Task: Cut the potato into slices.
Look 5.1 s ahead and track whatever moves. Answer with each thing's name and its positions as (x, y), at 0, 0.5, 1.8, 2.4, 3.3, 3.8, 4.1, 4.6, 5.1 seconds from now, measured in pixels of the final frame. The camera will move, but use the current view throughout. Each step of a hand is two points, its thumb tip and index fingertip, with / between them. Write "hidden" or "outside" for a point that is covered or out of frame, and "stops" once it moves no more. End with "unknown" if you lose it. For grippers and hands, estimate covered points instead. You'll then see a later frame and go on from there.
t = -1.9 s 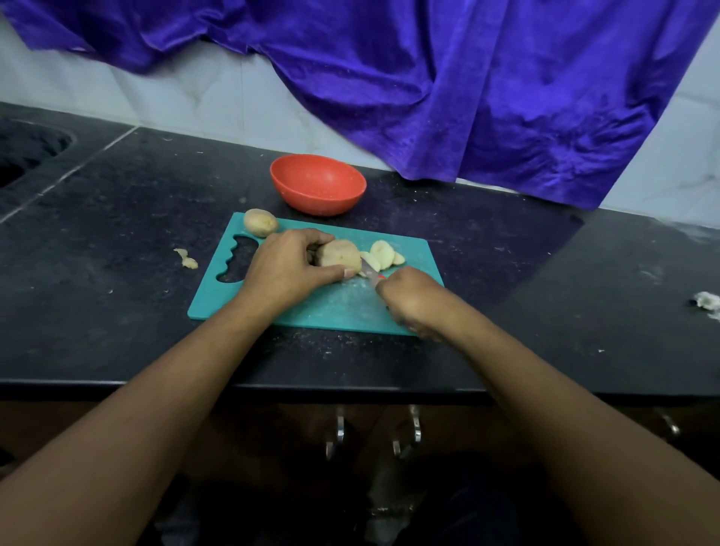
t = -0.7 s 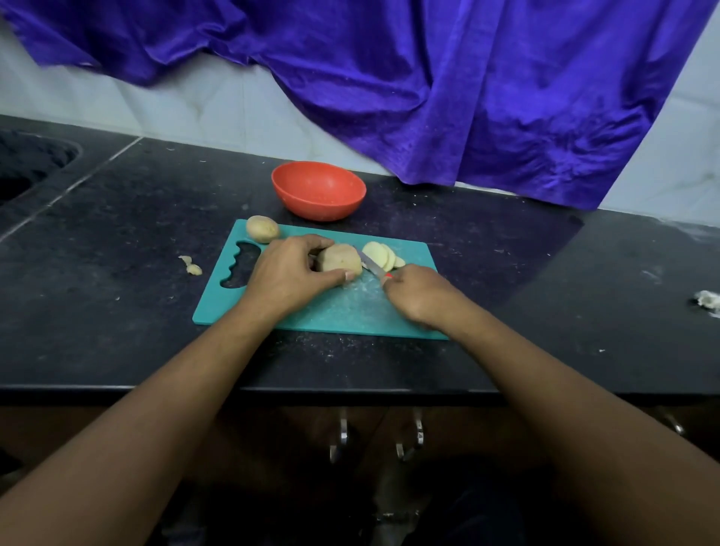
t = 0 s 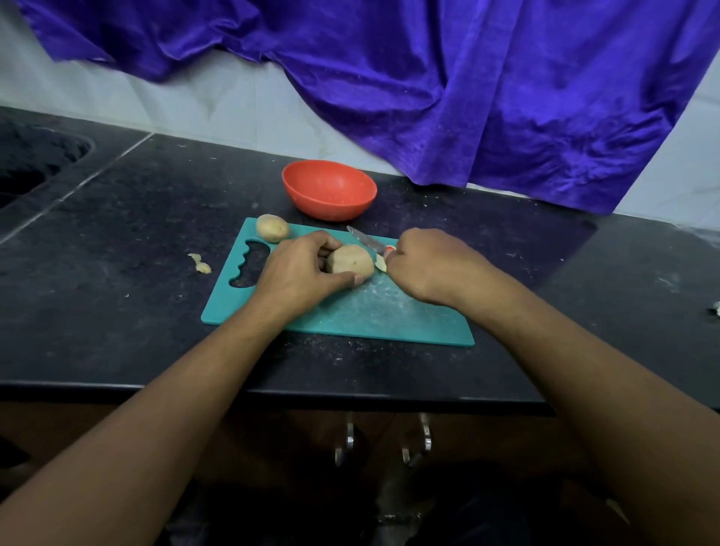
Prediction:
small knife with orange handle: (385, 250) (363, 247) (401, 268) (387, 259) (351, 238) (380, 287) (401, 276) (383, 261) (367, 258)
left hand: (363, 278)/(342, 253) (360, 277)/(345, 252) (360, 279)/(342, 246) (357, 283)/(341, 247) (348, 280)/(342, 256) (357, 283)/(338, 255) stops
right hand: (389, 255)/(404, 269) (371, 265)/(376, 265) (404, 267)/(411, 290) (391, 263)/(404, 279) (359, 265)/(363, 262) (382, 295)/(386, 310) (407, 280)/(406, 299) (385, 266)/(399, 283) (369, 275)/(377, 278)

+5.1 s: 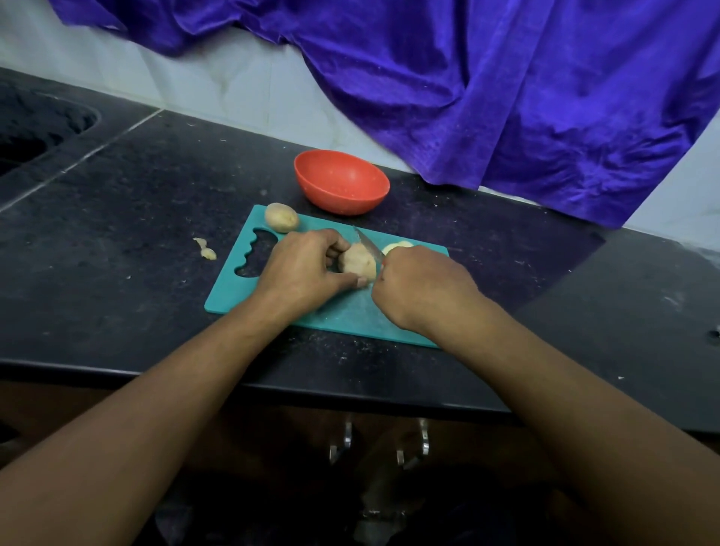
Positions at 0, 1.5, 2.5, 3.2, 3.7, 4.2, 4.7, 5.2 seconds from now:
small knife with orange handle: (379, 257) (402, 258) (360, 244) (387, 297) (431, 253) (381, 271) (365, 255) (373, 286)
right hand: (380, 274)/(388, 278) (402, 264)/(418, 286) (368, 270)/(371, 268) (388, 311)/(393, 313) (431, 259)/(439, 290) (385, 283)/(392, 293) (378, 278)/(381, 264) (377, 301)/(379, 297)

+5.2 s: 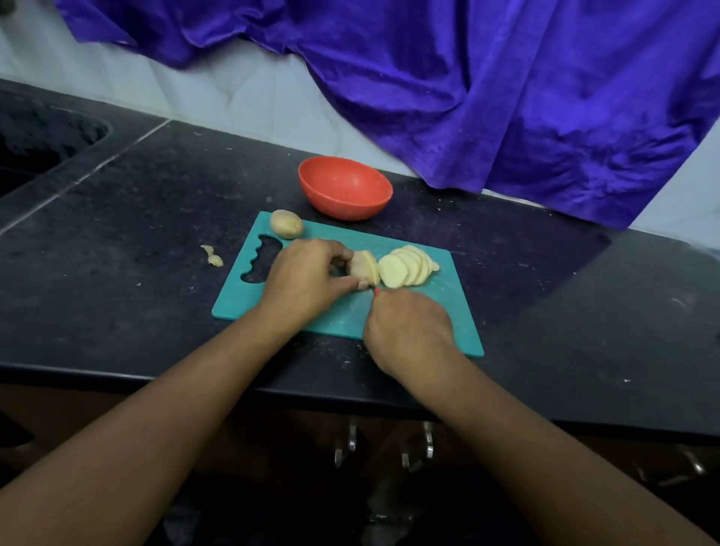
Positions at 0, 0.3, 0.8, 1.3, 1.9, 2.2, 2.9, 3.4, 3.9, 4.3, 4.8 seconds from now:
small knife with orange handle: (376, 290) (391, 304) (420, 267) (408, 266) (410, 286) (411, 285) (415, 283) (441, 278) (417, 261) (395, 243) (375, 220)
large potato with a cut end: (359, 268) (357, 266) (358, 268) (360, 265) (359, 267) (360, 268) (349, 271) (346, 279) (346, 279) (344, 279) (352, 287)
stack of round potato slices: (408, 266) (408, 266) (408, 266) (408, 266) (408, 266) (408, 266) (408, 266) (408, 266) (406, 261) (390, 254) (365, 239)
left hand: (365, 284)/(355, 257) (364, 281)/(353, 257) (367, 281)/(352, 251) (345, 272)/(358, 250) (348, 267)/(351, 253) (357, 274)/(350, 253) (347, 281)/(350, 264) (357, 286)/(350, 267) (356, 285)/(350, 265) (355, 287)/(351, 269) (364, 297)/(361, 277)
right hand: (379, 306)/(382, 302) (393, 316)/(397, 322) (426, 280)/(426, 299) (409, 266)/(411, 293) (410, 285)/(411, 308) (410, 284)/(411, 304) (415, 281)/(416, 304) (419, 294)/(445, 306) (387, 283)/(423, 278) (375, 266)/(404, 258) (358, 240)/(378, 237)

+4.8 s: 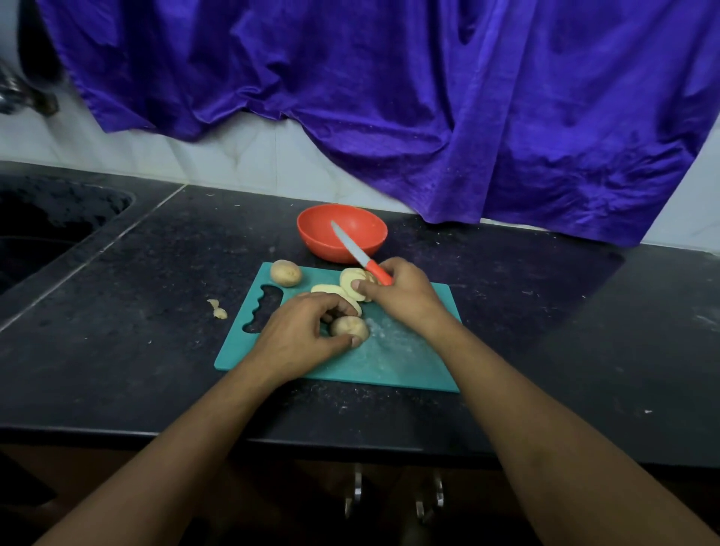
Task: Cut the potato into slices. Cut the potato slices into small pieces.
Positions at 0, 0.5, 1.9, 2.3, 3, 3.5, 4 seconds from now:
small knife with orange handle: (368, 262) (414, 279) (419, 285) (425, 303) (436, 300) (439, 299) (448, 309)
small potato end slice: hidden (402, 295) (381, 308) (381, 308) (384, 306) (406, 289) (418, 338)
left hand: (359, 339)/(356, 320) (359, 338)/(356, 317) (354, 337)/(355, 316) (356, 340)/(356, 318) (381, 315)/(393, 290) (399, 290)/(403, 278) (409, 334)/(405, 331)
right hand: (353, 283)/(373, 278) (407, 302)/(420, 305) (419, 287)/(431, 313) (429, 306)/(429, 318) (439, 305)/(436, 319) (444, 305)/(438, 317) (454, 315)/(446, 314)

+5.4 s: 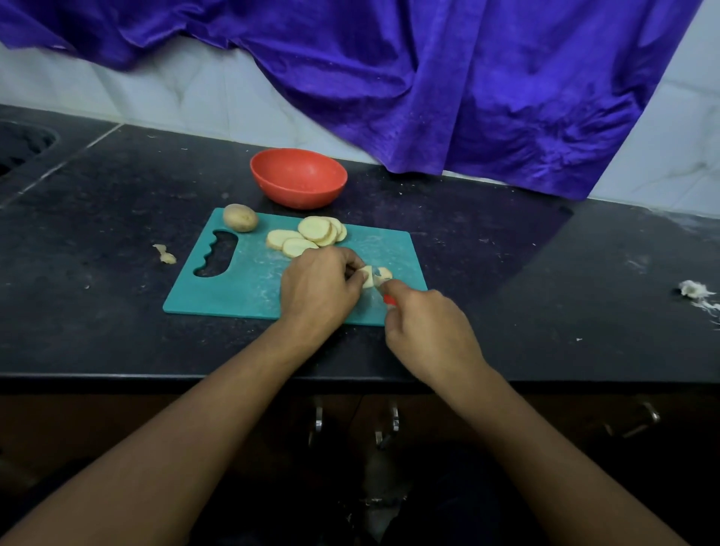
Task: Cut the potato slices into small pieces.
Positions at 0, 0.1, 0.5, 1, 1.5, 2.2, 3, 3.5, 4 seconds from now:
small knife with orange handle: (385, 293) (389, 289) (387, 290) (386, 292) (391, 303) (416, 267) (422, 269) (421, 270) (356, 246)
small potato end slice: (371, 276) (364, 276) (364, 276) (363, 276) (351, 272) (347, 273) stops
small potato trimmings: hidden (385, 273) (385, 273) (385, 273) (385, 273) (385, 273) (380, 272) (379, 255) (192, 234)
left hand: (366, 267)/(362, 264) (363, 267)/(361, 261) (359, 268)/(357, 261) (359, 267)/(358, 262) (346, 264)/(346, 253) (372, 275)/(382, 246) (376, 275)/(379, 269) (369, 261)/(377, 259) (198, 244)/(201, 237)
right hand: (388, 300)/(377, 277) (392, 293)/(380, 278) (391, 295)/(378, 277) (389, 296)/(377, 275) (398, 307)/(386, 285) (421, 271)/(413, 257) (429, 274)/(421, 257) (429, 276)/(420, 258) (365, 255)/(354, 236)

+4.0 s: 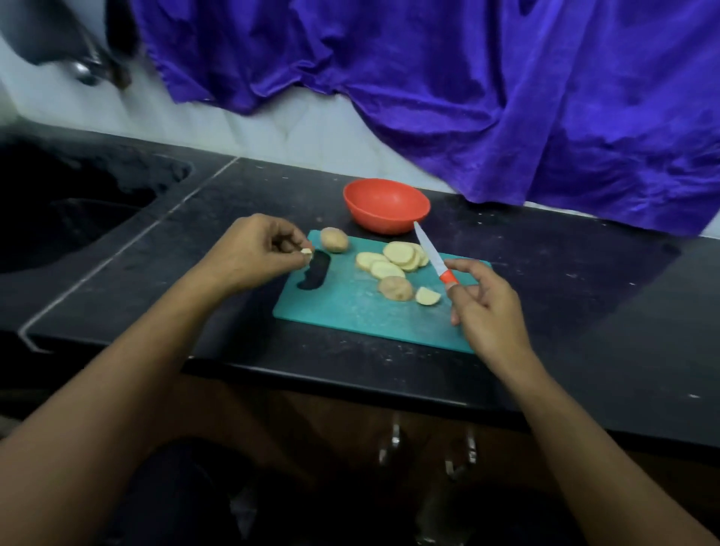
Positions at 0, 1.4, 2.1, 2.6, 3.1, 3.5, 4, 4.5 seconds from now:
small knife with orange handle: (444, 272) (448, 288) (415, 281) (412, 276) (471, 269) (490, 295) stops
small potato end slice: (428, 296) (428, 296) (428, 296) (428, 296) (428, 296) (429, 295) (448, 302) (448, 303)
small potato trimmings: (306, 252) (272, 274) stops
left hand: (306, 260)/(310, 255) (432, 262)/(424, 263) (296, 245)/(301, 250) (260, 244)/(272, 236) (359, 264)/(367, 252) (436, 296)/(435, 279) (460, 313)/(445, 294) (438, 290)/(431, 278)
right hand: (453, 282)/(443, 263) (456, 301)/(446, 274) (427, 291)/(415, 268) (421, 285)/(410, 263) (479, 277)/(470, 257) (496, 305)/(488, 286) stops

